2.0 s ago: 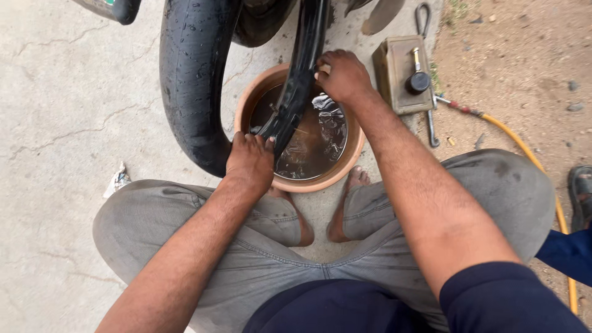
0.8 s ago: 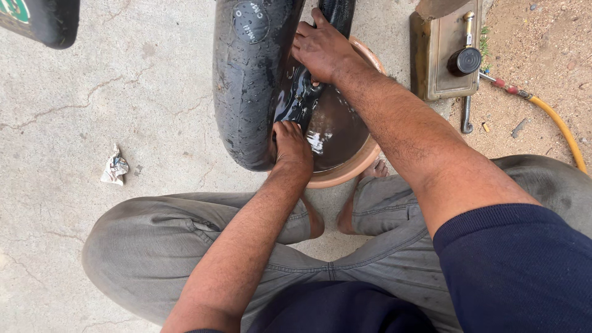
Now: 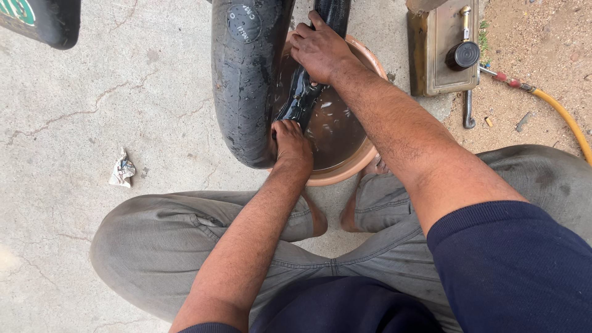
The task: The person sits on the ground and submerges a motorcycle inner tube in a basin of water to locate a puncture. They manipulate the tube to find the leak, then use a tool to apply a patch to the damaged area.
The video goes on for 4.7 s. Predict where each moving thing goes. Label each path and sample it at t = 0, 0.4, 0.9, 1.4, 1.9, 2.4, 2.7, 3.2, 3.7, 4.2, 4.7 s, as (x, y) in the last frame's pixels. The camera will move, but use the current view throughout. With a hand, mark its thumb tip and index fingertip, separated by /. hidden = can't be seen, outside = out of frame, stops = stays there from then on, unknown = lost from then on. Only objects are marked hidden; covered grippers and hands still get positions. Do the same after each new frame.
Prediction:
black rubber inner tube: (244, 83) (221, 75) (199, 89) (190, 98) (181, 92) (193, 81) (193, 49) (184, 37) (185, 62) (194, 66) (183, 80)
left hand: (297, 155)/(292, 139) (299, 148)/(284, 135) (292, 169)/(283, 141) (286, 168)/(285, 139) (273, 160)/(255, 139) (328, 194)/(305, 153) (339, 178)/(315, 136) (331, 173)/(310, 130) (317, 172)/(298, 131) (317, 171)/(296, 134) (302, 166)/(286, 131)
right hand: (316, 69)/(303, 55) (309, 73)/(292, 59) (340, 88)/(324, 65) (350, 111)/(344, 103) (327, 113)/(324, 108) (393, 40)/(352, 68) (429, 37)/(393, 54) (416, 46)/(382, 54) (359, 98)/(357, 74) (359, 90)/(351, 75) unknown

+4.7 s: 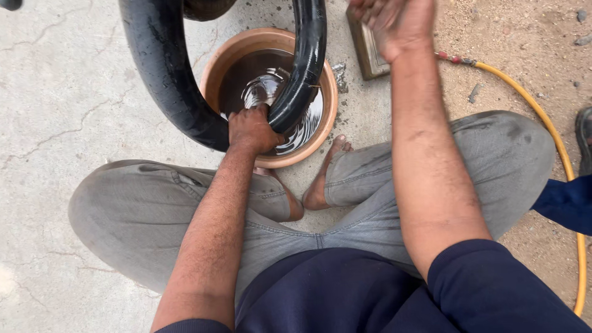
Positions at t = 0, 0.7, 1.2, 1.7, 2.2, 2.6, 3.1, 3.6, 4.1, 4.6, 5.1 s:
black rubber inner tube: (163, 72) (163, 70) (178, 73) (173, 75) (166, 70) (163, 63) (163, 51) (166, 55) (162, 58) (163, 59) (173, 58)
round black tire pressure gauge: (398, 35) (398, 35) (396, 8) (355, 92) (374, 126) stops
translucent brown plastic toolbox: (368, 48) (368, 48) (368, 48) (368, 48) (381, 20) (381, 26) stops
left hand: (282, 144)/(264, 115) (273, 128)/(262, 110) (279, 121)/(266, 101) (282, 121)/(263, 105) (279, 125)/(263, 105) (296, 130)/(268, 110) (301, 132)/(274, 114) (298, 132)/(272, 113) (296, 134)/(271, 114) stops

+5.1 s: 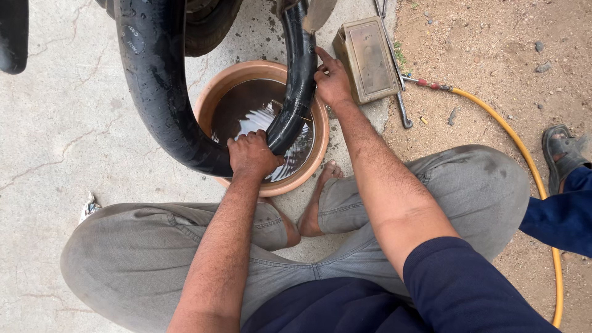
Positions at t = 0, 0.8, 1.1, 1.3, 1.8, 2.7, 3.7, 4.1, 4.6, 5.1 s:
black rubber inner tube: (157, 93) (159, 101) (167, 108) (172, 105) (180, 105) (190, 98) (138, 78) (126, 75) (122, 110) (130, 121)
translucent brown plastic toolbox: (367, 59) (367, 59) (367, 59) (367, 59) (367, 59) (367, 59) (368, 58) (380, 56) (384, 41) (384, 41)
left hand: (282, 164)/(259, 142) (286, 167)/(262, 143) (287, 145)/(261, 145) (278, 129)/(264, 140) (279, 129)/(265, 135) (281, 140)/(263, 132) (272, 132)/(255, 141) stops
right hand: (320, 76)/(317, 48) (311, 112)/(317, 107) (321, 113)/(324, 106) (361, 95)/(359, 92) (362, 96)/(357, 97) (222, 130)/(197, 85) (347, 103)/(364, 90) (410, 62)/(418, 58) (372, 83)/(374, 80) (367, 92)/(377, 90)

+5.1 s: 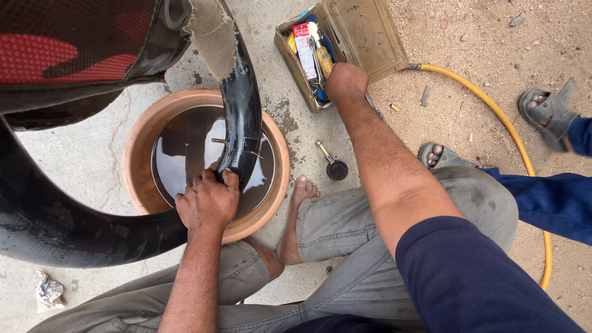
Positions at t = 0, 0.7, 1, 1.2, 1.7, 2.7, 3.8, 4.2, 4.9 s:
black rubber inner tube: (46, 222) (54, 216) (59, 215) (60, 214) (74, 234) (56, 193) (101, 158) (102, 162) (94, 162)
wooden-handled roller tool: (324, 59) (347, 34) (325, 67) stops
small metal valve key: hidden hidden hidden hidden hidden hidden (222, 108) (219, 117) (217, 123)
left hand: (226, 172)/(211, 181) (228, 170)/(213, 180) (230, 170)/(215, 179) (233, 171)/(218, 175) (231, 173)/(218, 180) (237, 167)/(222, 170) (248, 162)/(232, 161) stops
right hand: (329, 84)/(340, 78) (356, 50)/(362, 50) (335, 87)/(342, 85) (339, 89)/(346, 90) (339, 68)/(342, 64) (337, 51)/(349, 44) (219, 109)/(219, 101) (214, 119)/(216, 111) (219, 124)/(219, 115)

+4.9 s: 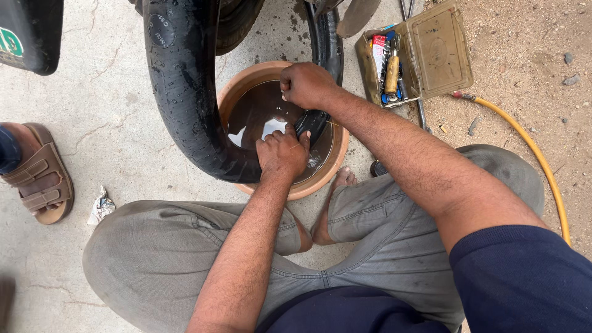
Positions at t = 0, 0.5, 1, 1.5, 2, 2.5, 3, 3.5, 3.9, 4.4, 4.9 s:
left hand: (304, 134)/(285, 131) (304, 134)/(285, 133) (304, 133)/(285, 131) (304, 133)/(286, 131) (306, 135)/(270, 81) (305, 137)/(277, 84) stops
right hand: (286, 98)/(289, 90) (284, 100)/(286, 89) (285, 111)/(280, 91) (289, 100)/(279, 93) (289, 102)/(281, 82) (289, 105)/(299, 89) (292, 97)/(292, 88) (290, 99)/(289, 90) (288, 108)/(292, 87) (291, 106)/(290, 88) (296, 97)/(290, 89)

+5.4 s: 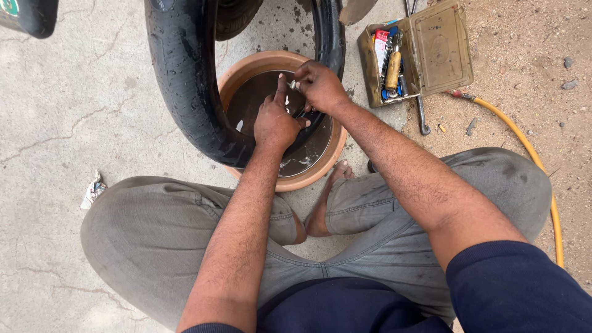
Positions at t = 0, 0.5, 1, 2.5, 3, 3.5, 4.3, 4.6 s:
black rubber inner tube: (185, 85) (187, 90) (185, 88) (188, 92) (196, 96) (202, 100) stops
left hand: (308, 128)/(281, 75) (308, 128)/(281, 73) (309, 126)/(282, 73) (309, 126)/(283, 73) (308, 123)/(289, 94) (307, 124)/(297, 92) stops
right hand: (298, 86)/(297, 75) (297, 92)/(294, 80) (295, 92)/(296, 81) (294, 90)/(293, 77) (284, 82)/(288, 71) (286, 79)/(289, 75) (282, 77)/(283, 76) (280, 80)/(285, 76)

